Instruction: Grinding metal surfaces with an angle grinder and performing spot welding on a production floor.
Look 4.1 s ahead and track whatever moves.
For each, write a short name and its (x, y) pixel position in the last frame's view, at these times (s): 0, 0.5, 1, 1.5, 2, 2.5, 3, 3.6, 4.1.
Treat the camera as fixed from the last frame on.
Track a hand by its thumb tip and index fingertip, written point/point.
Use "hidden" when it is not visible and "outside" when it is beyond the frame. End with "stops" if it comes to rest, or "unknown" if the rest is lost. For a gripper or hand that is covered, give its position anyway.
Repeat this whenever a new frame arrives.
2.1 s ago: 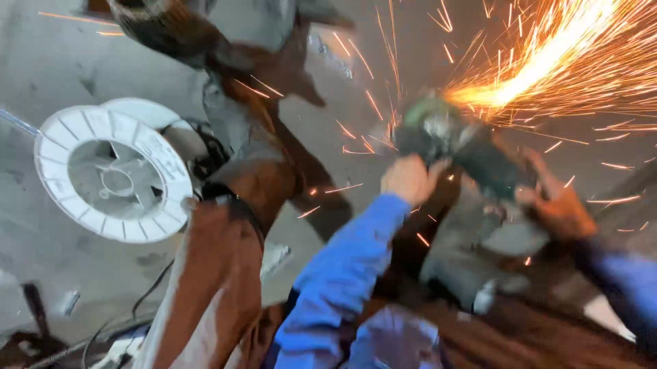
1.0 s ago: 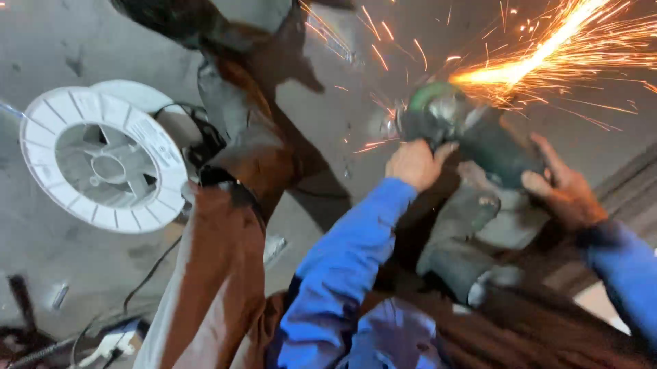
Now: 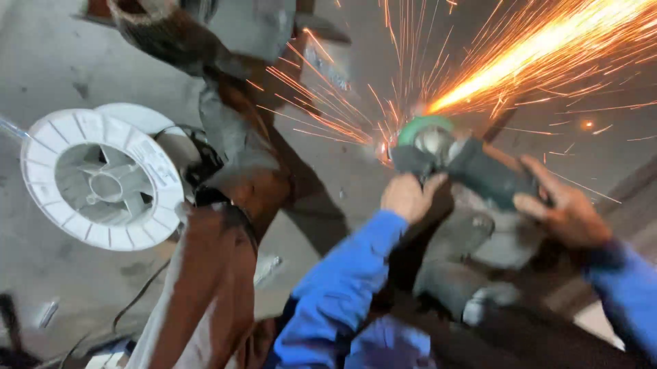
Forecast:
angle grinder with green disc: (468, 166) (465, 168) (467, 176) (465, 171) (468, 160) (482, 159) (474, 166) (467, 178) (473, 164)
left hand: (442, 178)/(418, 190) (441, 176)/(417, 190) (446, 185)/(421, 201) (446, 186)/(421, 203) (436, 187)/(425, 199) (443, 192)/(442, 196) (440, 198)/(439, 203) (435, 207)/(433, 208) (435, 197)/(434, 195)
right hand: (520, 207)/(525, 162) (522, 205)/(521, 163) (526, 209)/(520, 173) (529, 216)/(529, 175) (523, 198)/(524, 145) (532, 194)/(527, 142) (530, 201)/(523, 148) (519, 201)/(514, 151) (525, 198)/(521, 149)

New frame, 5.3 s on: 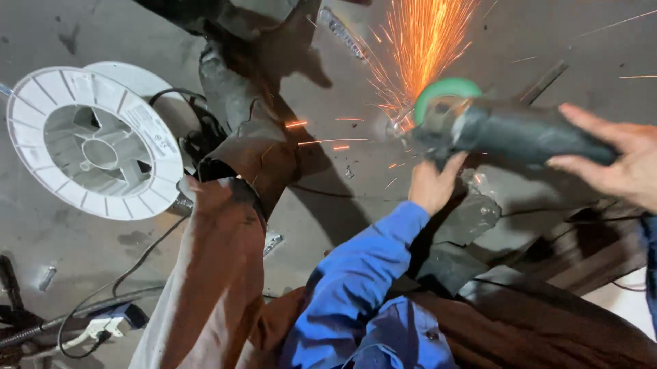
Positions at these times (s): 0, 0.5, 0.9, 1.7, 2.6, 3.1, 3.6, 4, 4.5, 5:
angle grinder with green disc: (505, 128) (515, 139) (508, 135) (509, 140) (506, 131) (511, 127) (517, 127) (517, 132) (527, 132) (518, 126)
left hand: (459, 157)/(452, 168) (464, 162)/(458, 167) (462, 163)/(452, 173) (460, 167)/(446, 184) (460, 158)/(452, 164) (465, 156)/(457, 170) (468, 158)/(461, 163) (469, 158)/(461, 171) (474, 161)/(467, 166) (469, 160)/(462, 160)
right hand: (558, 164)/(567, 107) (564, 168)/(572, 112) (561, 178)/(570, 119) (562, 172)/(566, 117) (560, 164)/(569, 107) (567, 166)/(579, 107) (569, 166)/(583, 108) (569, 167)/(580, 108) (576, 169)/(586, 111) (571, 166)/(583, 108)

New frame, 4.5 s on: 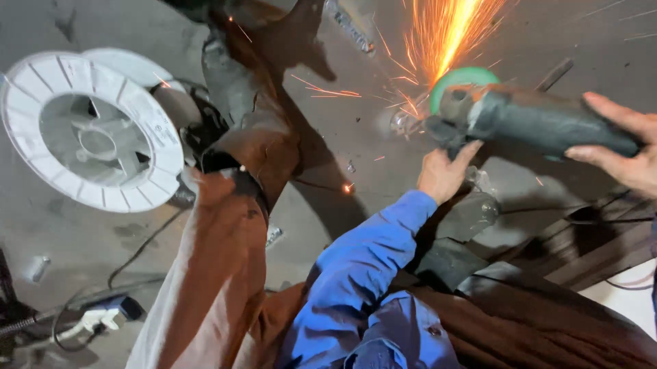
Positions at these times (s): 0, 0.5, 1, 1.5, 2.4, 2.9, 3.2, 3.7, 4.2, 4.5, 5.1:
angle grinder with green disc: (526, 118) (516, 112) (520, 107) (504, 115) (486, 121) (494, 115) (505, 120) (503, 121) (517, 122) stops
left hand: (472, 148)/(465, 154) (467, 147)/(459, 147) (468, 142)/(462, 148) (457, 152)/(452, 159) (446, 154)/(440, 158) (449, 152)/(443, 155) (458, 153)/(449, 164) (460, 149)/(453, 152) (466, 150)/(459, 157) (467, 154)/(461, 156) (465, 153)/(459, 163)
right hand: (575, 155)/(585, 96) (570, 152)/(582, 92) (572, 150)/(584, 91) (560, 150)/(567, 93) (541, 152)/(552, 96) (548, 154)/(555, 99) (559, 156)/(566, 101) (562, 157)/(571, 102) (568, 157)/(578, 100) stops

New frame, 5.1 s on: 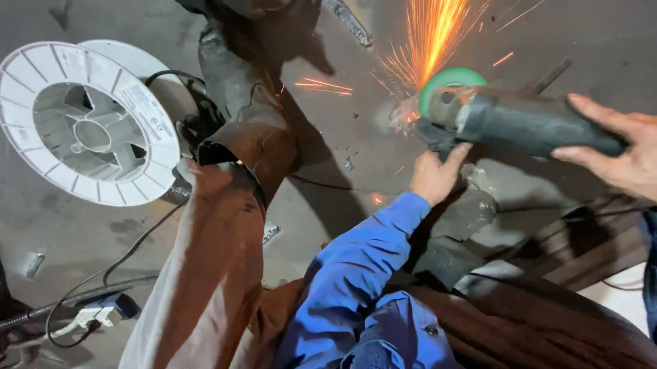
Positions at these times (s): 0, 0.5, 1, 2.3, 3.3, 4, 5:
angle grinder with green disc: (513, 119) (488, 118) (471, 122) (465, 125) (473, 127) (482, 120) (478, 106)
left hand: (463, 146)/(457, 158) (447, 143)/(434, 152) (444, 134)/(417, 132) (442, 137)/(404, 148) (449, 128)/(416, 128) (461, 123)/(421, 126) (473, 110)/(420, 126)
right hand: (567, 153)/(577, 94) (541, 154)/(554, 102) (516, 167)/(527, 118) (506, 180)/(519, 144) (512, 181)/(529, 143) (520, 177)/(535, 143) (507, 171)/(526, 132)

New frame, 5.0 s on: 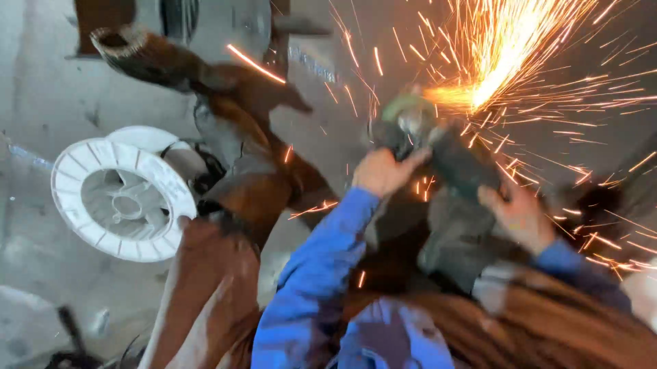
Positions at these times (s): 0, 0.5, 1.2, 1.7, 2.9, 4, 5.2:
angle grinder with green disc: (439, 150) (435, 166) (435, 155) (428, 158) (417, 169) (405, 170) (404, 163)
left hand: (426, 160)/(396, 175) (423, 167)/(391, 184) (424, 159)/(393, 176) (419, 159)/(388, 181) (403, 171)/(373, 193) (388, 178)/(367, 199) (396, 172)/(366, 198)
right hand: (482, 200)/(495, 161) (480, 207)/(489, 168) (481, 198)/(493, 164) (477, 199)/(486, 162) (464, 203)/(470, 181) (453, 203)/(458, 166) (455, 203)/(454, 167)

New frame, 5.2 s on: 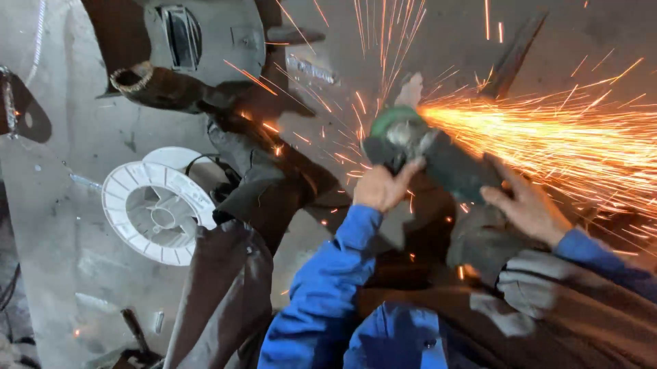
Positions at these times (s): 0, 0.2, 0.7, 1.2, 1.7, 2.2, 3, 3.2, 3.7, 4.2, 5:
angle grinder with green disc: (431, 155) (431, 157) (425, 161) (428, 152) (424, 140) (428, 134) (428, 136) (421, 143) (426, 159) (427, 164) (418, 162)
left hand: (420, 166)/(392, 191) (418, 169)/(393, 190) (411, 168)/(390, 191) (412, 160)/(392, 175) (410, 146)/(388, 166) (410, 143)/(385, 166) (407, 148)/(383, 166) (399, 156)/(381, 173) (402, 169)/(389, 184) (401, 174)/(387, 186) (402, 167)/(377, 182)
right hand: (486, 195)/(487, 157) (484, 196)/(487, 156) (479, 193)/(481, 153) (480, 188)/(484, 147) (477, 178)/(483, 140) (479, 173)/(481, 131) (479, 177)/(487, 132) (474, 179)/(478, 131) (478, 188)/(482, 141) (473, 196)/(477, 149) (461, 195)/(475, 152)

